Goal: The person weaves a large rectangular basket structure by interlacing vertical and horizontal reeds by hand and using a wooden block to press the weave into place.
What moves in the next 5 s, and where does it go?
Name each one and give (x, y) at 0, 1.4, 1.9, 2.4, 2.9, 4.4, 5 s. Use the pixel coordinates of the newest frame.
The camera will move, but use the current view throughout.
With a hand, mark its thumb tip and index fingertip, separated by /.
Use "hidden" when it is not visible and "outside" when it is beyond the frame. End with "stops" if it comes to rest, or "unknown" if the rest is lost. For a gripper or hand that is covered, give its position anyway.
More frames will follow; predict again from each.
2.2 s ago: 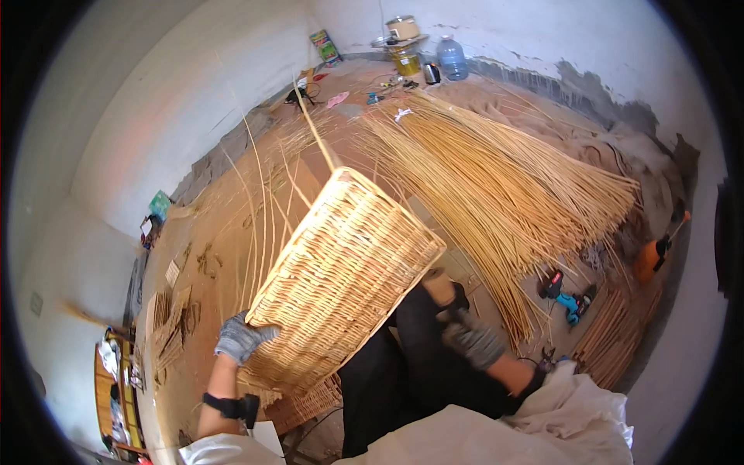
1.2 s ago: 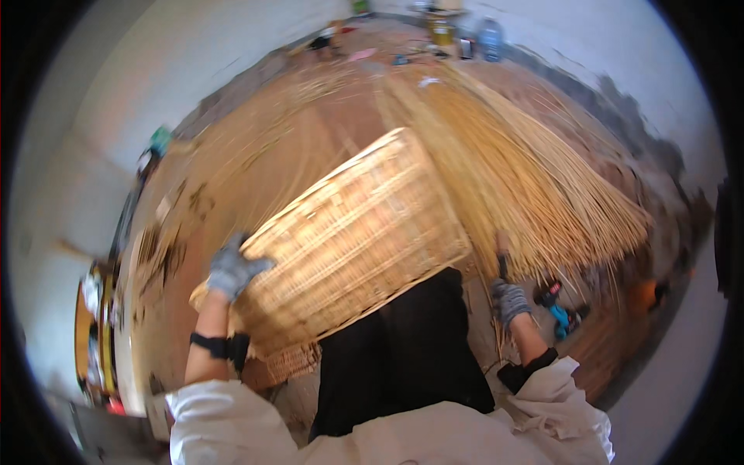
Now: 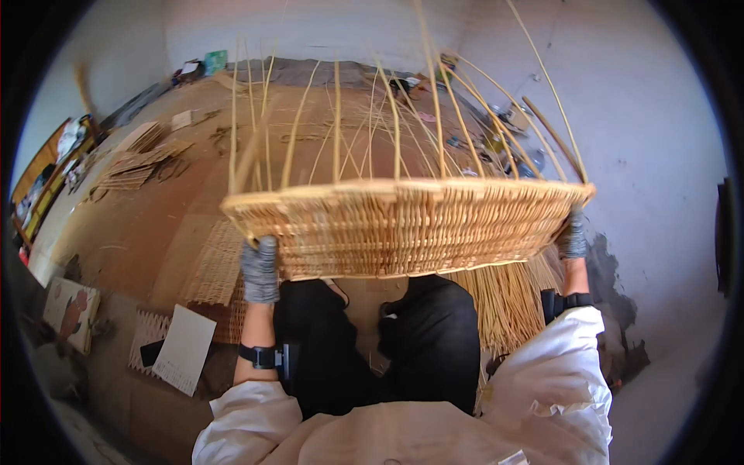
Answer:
woven basket base with upright stakes: (407, 227) (379, 338) (392, 320) (369, 332) (371, 339) (387, 338) (381, 329)
left hand: (268, 239)/(264, 230) (293, 367)/(322, 346) (309, 329)/(311, 327) (329, 349)/(333, 346) (321, 349)/(326, 340) (285, 256)/(268, 262) (370, 278)/(370, 259)
right hand: (573, 206)/(555, 197) (538, 337)/(527, 328) (513, 369)/(531, 356) (442, 362)/(471, 324) (432, 366)/(446, 343) (424, 366)/(432, 347) (388, 308)/(385, 303)

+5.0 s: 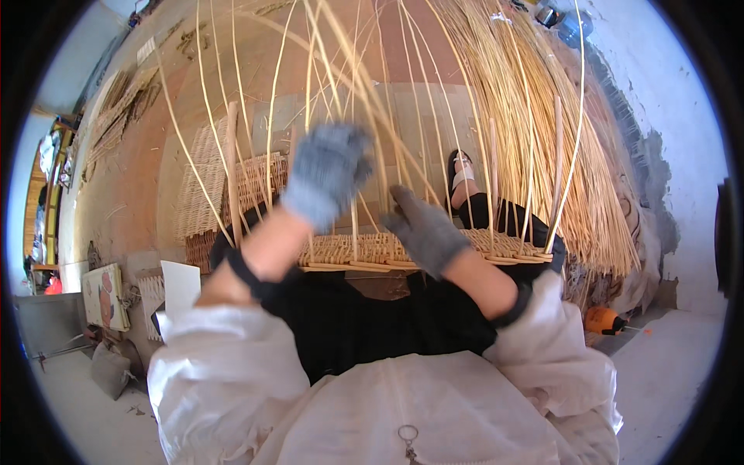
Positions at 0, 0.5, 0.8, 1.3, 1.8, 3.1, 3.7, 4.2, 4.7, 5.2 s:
woven basket base with upright stakes: (389, 250) (384, 248) (411, 245) (422, 257) (435, 251) (432, 248) (431, 123) (426, 113) (419, 112) (418, 116)
left hand: (367, 177)/(365, 148) (389, 272)/(383, 252) (399, 252)/(400, 231) (393, 256)/(381, 236) (406, 273)/(413, 247) (399, 272)/(396, 246) (408, 266)/(406, 242) (412, 262)/(408, 240) stops
right hand: (399, 216)/(396, 206) (353, 162)/(350, 166) (431, 179)/(431, 175) (422, 297)/(441, 278) (445, 276)/(456, 256) (538, 262)/(541, 265) (587, 232)/(591, 232) (584, 219)/(587, 208) (590, 207)/(588, 208) (590, 206)/(594, 206)

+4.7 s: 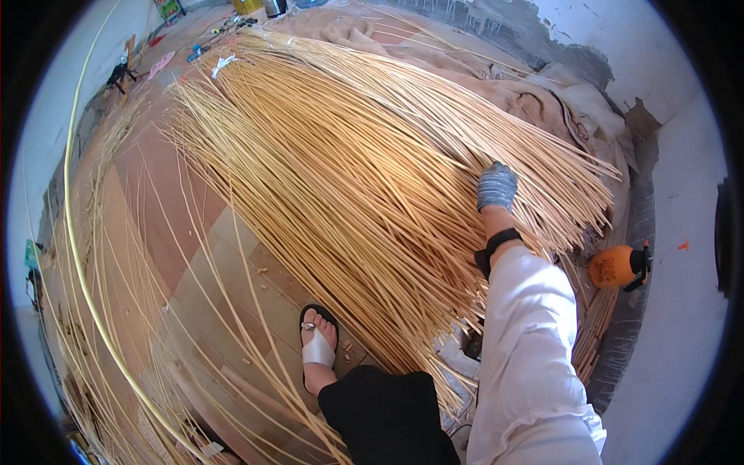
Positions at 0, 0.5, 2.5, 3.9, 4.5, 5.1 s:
woven basket base with upright stakes: (163, 430) (168, 431) outside outside outside outside
small bunch of long reeds: (471, 157) (472, 149) hidden outside outside outside
right hand: (489, 171)/(488, 172) (489, 163)/(493, 157) unknown

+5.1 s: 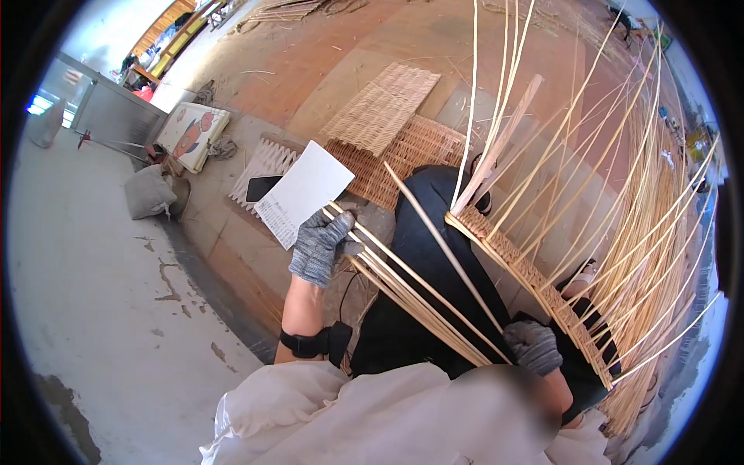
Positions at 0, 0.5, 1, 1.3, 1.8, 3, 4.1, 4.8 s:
small bunch of long reeds: (442, 328) (443, 302) (486, 352) stops
single long weaving reed: hidden hidden (485, 306) (551, 348) (558, 335) (516, 317) (591, 349) (637, 256)
left hand: (351, 214)/(352, 209) (370, 203)/(369, 198) (436, 232)/(438, 208) (481, 304)/(492, 299) (501, 299)/(500, 306) (498, 288)/(511, 298) (508, 302)/(530, 274) (528, 298)/(523, 288)
right hand: (508, 335)/(510, 328) (474, 343)/(481, 314) (506, 339)/(501, 323) (523, 366)/(539, 322) (552, 356)/(560, 337) (489, 370)/(483, 349) (580, 327)/(574, 324) (595, 271)/(612, 245)

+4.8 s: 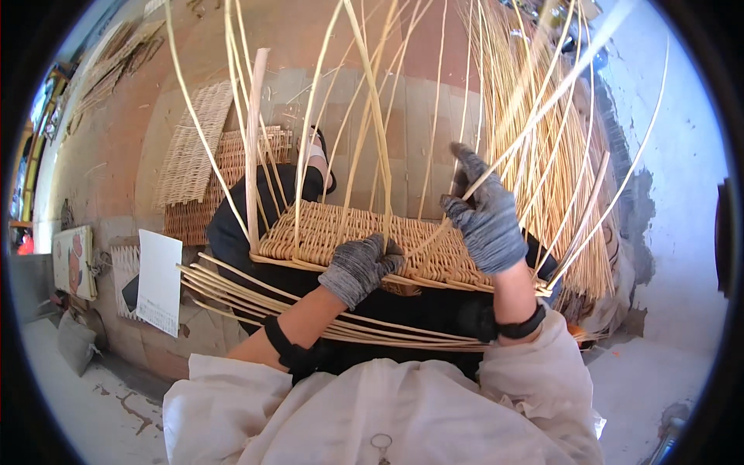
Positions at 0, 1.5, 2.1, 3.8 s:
woven basket base with upright stakes: (398, 246) (379, 249) (395, 250) (387, 253)
single long weaving reed: (506, 157) (493, 285) (508, 266) (508, 266)
single long weaving reed: hidden (360, 332) (497, 353) (463, 183)
left hand: (396, 262)/(386, 254) (365, 317)/(364, 281) (365, 314)/(382, 294) (413, 255)/(395, 245)
right hand: (452, 204)/(461, 164) (427, 280)/(433, 261) (494, 349)/(465, 331) (459, 196)/(454, 166)

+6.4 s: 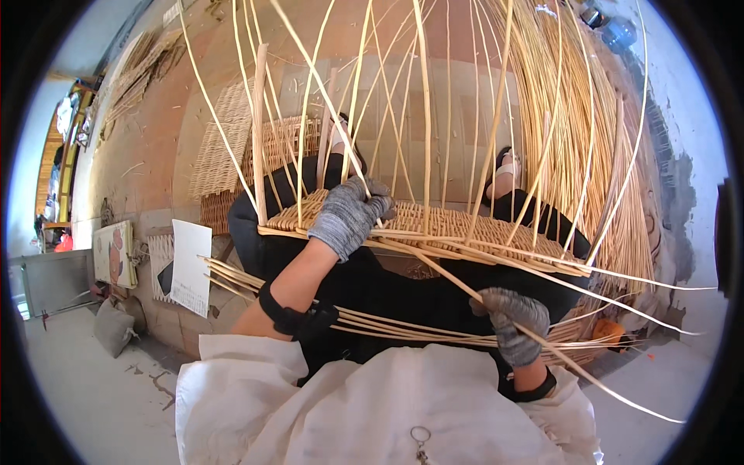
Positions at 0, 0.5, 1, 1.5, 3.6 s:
single long weaving reed: (558, 260) (558, 260) (583, 260) (517, 157) hidden
single long weaving reed: (564, 282) (564, 282) (564, 282) (564, 282) (614, 226)
single long weaving reed: (523, 329) (543, 312) (588, 329) stops
left hand: (389, 204)/(388, 197) (383, 226)/(384, 218) (366, 204)/(355, 178) (470, 249)/(451, 236) (505, 239)/(474, 223)
right hand: (489, 301)/(485, 291) (478, 294)/(470, 282) (550, 251)/(551, 253) (499, 182)/(492, 151) (585, 234)/(593, 205)

